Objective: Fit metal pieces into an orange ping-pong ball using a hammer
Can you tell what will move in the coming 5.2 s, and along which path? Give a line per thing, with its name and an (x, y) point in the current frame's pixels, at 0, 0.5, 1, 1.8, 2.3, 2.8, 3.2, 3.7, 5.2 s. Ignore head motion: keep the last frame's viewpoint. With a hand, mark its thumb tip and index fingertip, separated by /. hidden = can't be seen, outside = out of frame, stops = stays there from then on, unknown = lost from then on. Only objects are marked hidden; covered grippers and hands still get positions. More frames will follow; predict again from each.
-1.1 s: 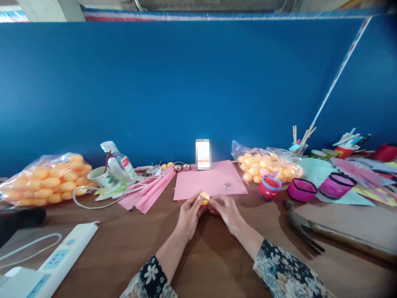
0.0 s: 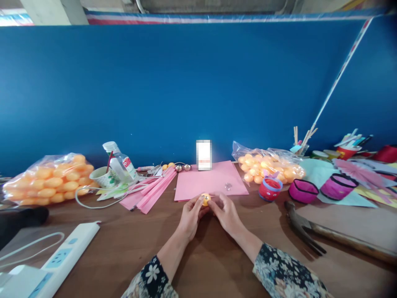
orange ping-pong ball: (205, 199) (205, 200) (205, 199) (213, 192) (209, 196) (209, 198) stops
right hand: (210, 202)/(209, 196) (209, 203)/(208, 197) (211, 201)/(208, 195) (217, 194)/(211, 197) (212, 199)/(210, 199) (213, 197)/(211, 205) (211, 199)/(210, 202) (210, 201)/(209, 195) (211, 200)/(207, 196)

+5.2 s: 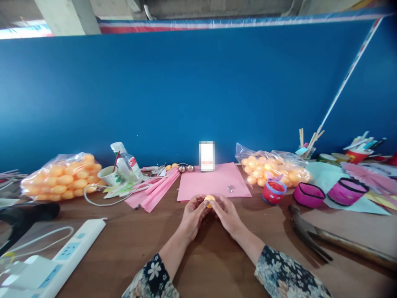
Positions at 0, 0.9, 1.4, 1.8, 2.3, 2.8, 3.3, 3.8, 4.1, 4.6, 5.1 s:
right hand: (212, 201)/(209, 197) (212, 202)/(210, 198) (212, 201)/(209, 198) (212, 201)/(209, 200) (212, 202)/(209, 200) (212, 201)/(209, 200) (212, 202)/(209, 200) (212, 203)/(212, 195) (211, 204)/(210, 195) (209, 207)/(211, 198) (209, 208)/(210, 199)

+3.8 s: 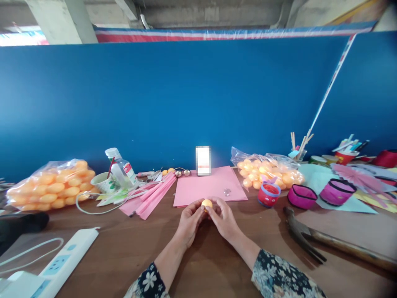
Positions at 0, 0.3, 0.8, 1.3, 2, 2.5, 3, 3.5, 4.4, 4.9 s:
right hand: (209, 207)/(209, 199) (208, 208)/(208, 199) (206, 212)/(208, 202) (206, 213)/(207, 203) (211, 205)/(210, 201) (210, 205)/(209, 201) (211, 203)/(207, 200) (210, 204)/(207, 202) (209, 205)/(206, 202) (233, 192)/(229, 186)

